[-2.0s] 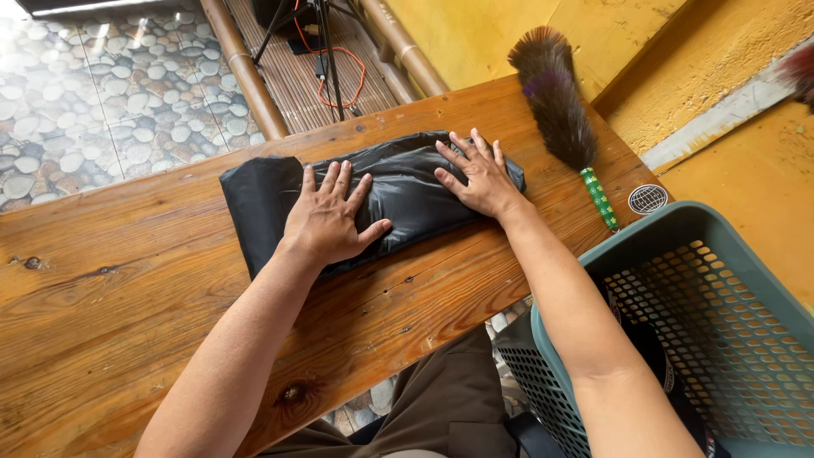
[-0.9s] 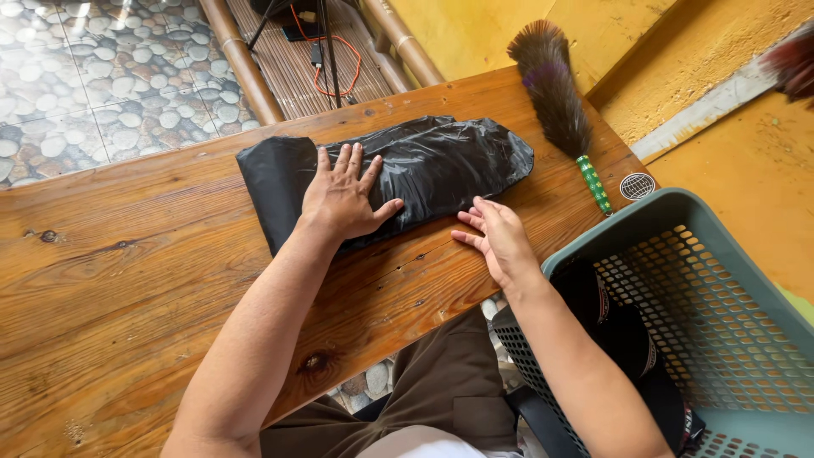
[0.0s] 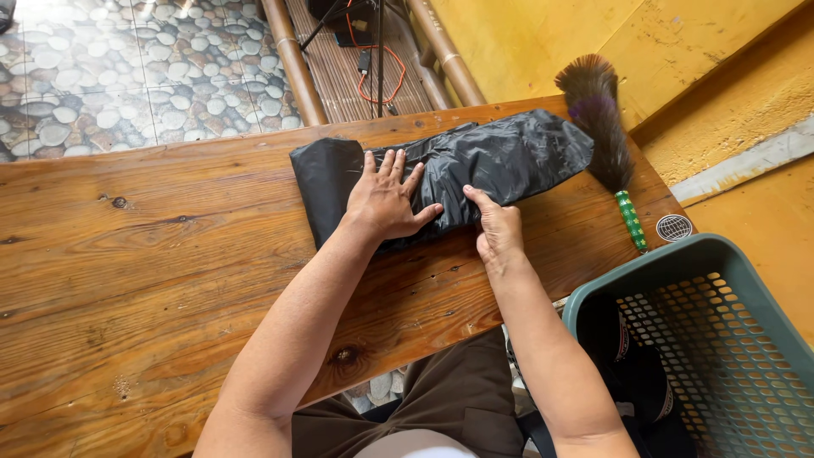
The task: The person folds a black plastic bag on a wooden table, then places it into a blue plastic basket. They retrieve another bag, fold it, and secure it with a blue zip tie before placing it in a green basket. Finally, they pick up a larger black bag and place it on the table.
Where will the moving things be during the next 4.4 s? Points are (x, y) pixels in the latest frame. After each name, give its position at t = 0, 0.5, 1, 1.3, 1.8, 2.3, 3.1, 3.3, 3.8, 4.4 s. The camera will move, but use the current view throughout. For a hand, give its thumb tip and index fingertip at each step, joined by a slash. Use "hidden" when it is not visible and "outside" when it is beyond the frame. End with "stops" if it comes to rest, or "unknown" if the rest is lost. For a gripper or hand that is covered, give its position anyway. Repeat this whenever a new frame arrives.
folded black plastic bag: (435, 181) (430, 175) (408, 182) (372, 194) (365, 189) (358, 190) (361, 190) stops
right hand: (461, 185)/(476, 186) (465, 188)/(479, 189) (456, 195)/(463, 196) (437, 213)/(437, 174) (385, 222)/(369, 170) (345, 236)/(337, 191) (344, 248)/(322, 205) (342, 245)/(328, 192) (356, 253)/(349, 178) (390, 202)/(368, 160)

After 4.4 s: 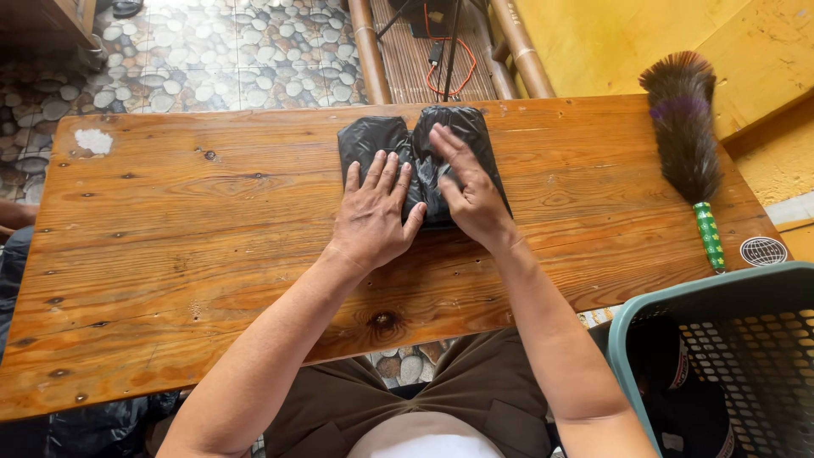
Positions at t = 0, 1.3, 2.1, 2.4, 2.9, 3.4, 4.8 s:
folded black plastic bag: (420, 170) (417, 171) (420, 168) (422, 168) (422, 168) (425, 172) (401, 156)
left hand: (428, 208)/(408, 167) (405, 188)/(414, 159) (413, 190)/(423, 159) (414, 191)/(432, 161) (416, 192)/(433, 164) (418, 192)/(431, 164) (405, 197)/(406, 157)
right hand: (445, 179)/(429, 135) (434, 195)/(435, 136) (502, 209)/(489, 156) (507, 209)/(495, 158) (433, 149)/(438, 113) (431, 160)/(435, 136) (420, 202)/(440, 151)

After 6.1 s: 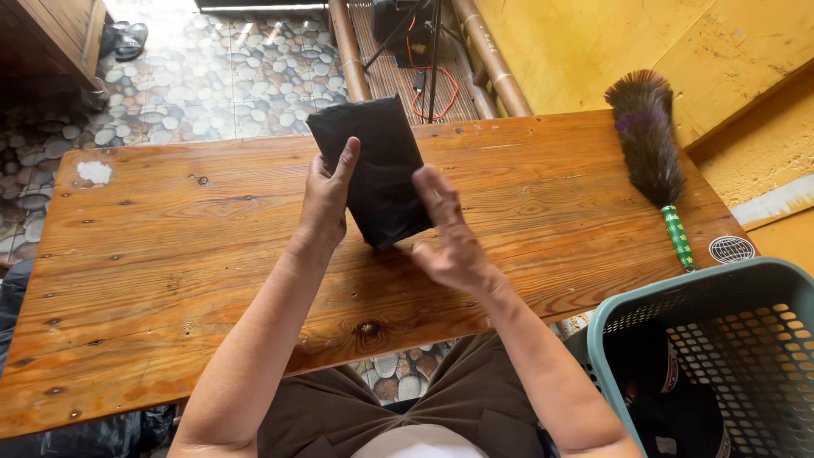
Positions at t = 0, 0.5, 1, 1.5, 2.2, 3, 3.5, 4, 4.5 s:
folded black plastic bag: (375, 170) (430, 154) (437, 175) (451, 184) (450, 224) (445, 218) (425, 217) (414, 221) (400, 227)
left hand: (358, 131)/(349, 149) (424, 160)/(396, 146) (428, 209)/(379, 182) (443, 223)/(398, 179) (459, 243)/(436, 187) (384, 209)/(409, 191) (369, 200)/(348, 160) (390, 195)/(363, 180) (375, 202)/(354, 190)
right hand: (412, 244)/(411, 174) (426, 202)/(446, 177) (443, 223)/(458, 160) (479, 218)/(551, 132) (481, 180)/(494, 194) (504, 170)/(500, 198) (481, 169)/(483, 202) (467, 179)/(462, 200) (389, 193)/(396, 191)

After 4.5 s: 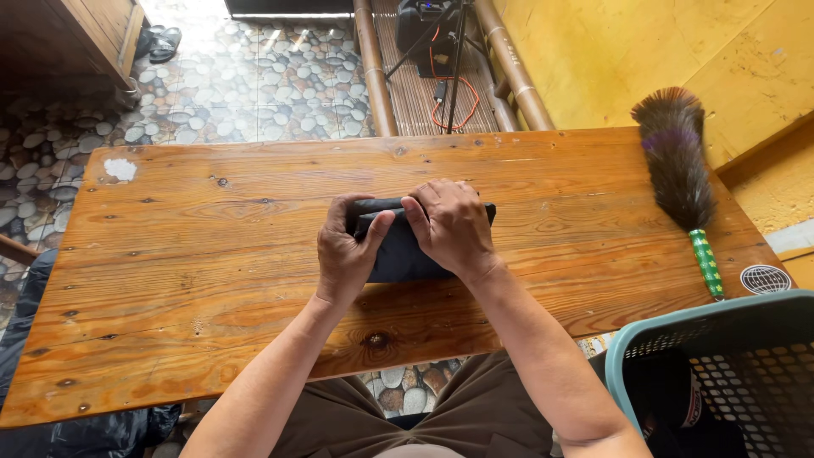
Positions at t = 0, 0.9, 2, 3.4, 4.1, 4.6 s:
folded black plastic bag: (415, 239) (414, 234) (401, 179) (407, 180) (415, 186) (408, 196)
left hand: (391, 212)/(370, 199) (396, 212)/(382, 200) (383, 180)/(377, 155) (401, 196)/(378, 151) (405, 191)/(413, 183) (398, 181)/(404, 165)
right hand: (404, 204)/(412, 202) (410, 190)/(426, 205) (417, 182)/(423, 152) (417, 203)/(427, 163) (408, 205)/(416, 161) (396, 209)/(405, 160)

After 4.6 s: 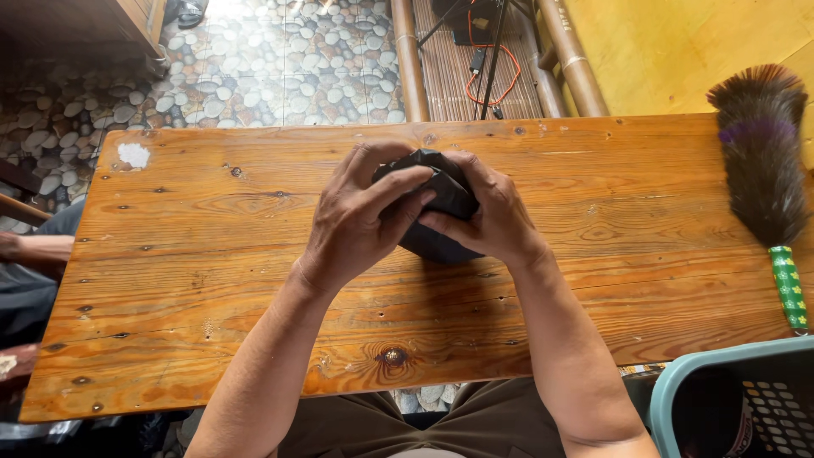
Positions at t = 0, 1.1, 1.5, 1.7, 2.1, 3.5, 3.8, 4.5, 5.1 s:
folded black plastic bag: (436, 206) (431, 207) (434, 193) (445, 167) (441, 168) (473, 153) (471, 153) (449, 162) (445, 166)
left hand: (425, 191)/(433, 173) (413, 169)/(405, 162) (413, 175)/(385, 117) (430, 178)/(420, 137) (431, 173)/(417, 152) (447, 203)/(444, 189) (453, 197)/(447, 163) (444, 186)/(428, 165) (441, 195)/(421, 154)
right hand: (422, 217)/(435, 160) (442, 190)/(444, 151) (431, 196)/(462, 154) (471, 160)/(490, 146) (468, 158)/(486, 154) (505, 123)/(496, 145) (501, 119)/(493, 143) (476, 135)/(482, 155) (493, 139)/(480, 150)

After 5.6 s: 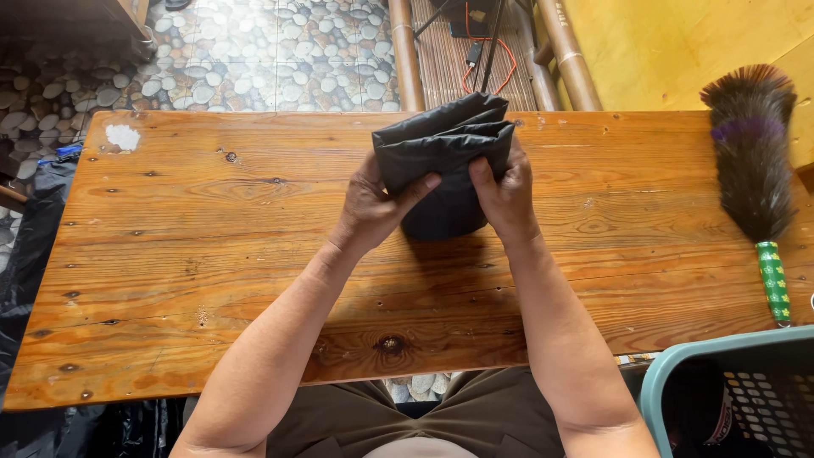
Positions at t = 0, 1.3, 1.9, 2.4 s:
folded black plastic bag: (444, 164) (438, 165) (419, 223) (401, 233)
left hand: (440, 179)/(420, 151) (438, 162)/(421, 156) (384, 180)/(381, 184) (361, 180)/(357, 194)
right hand: (467, 151)/(469, 139) (481, 108)/(471, 124) (390, 151)/(392, 168) (364, 164)/(379, 187)

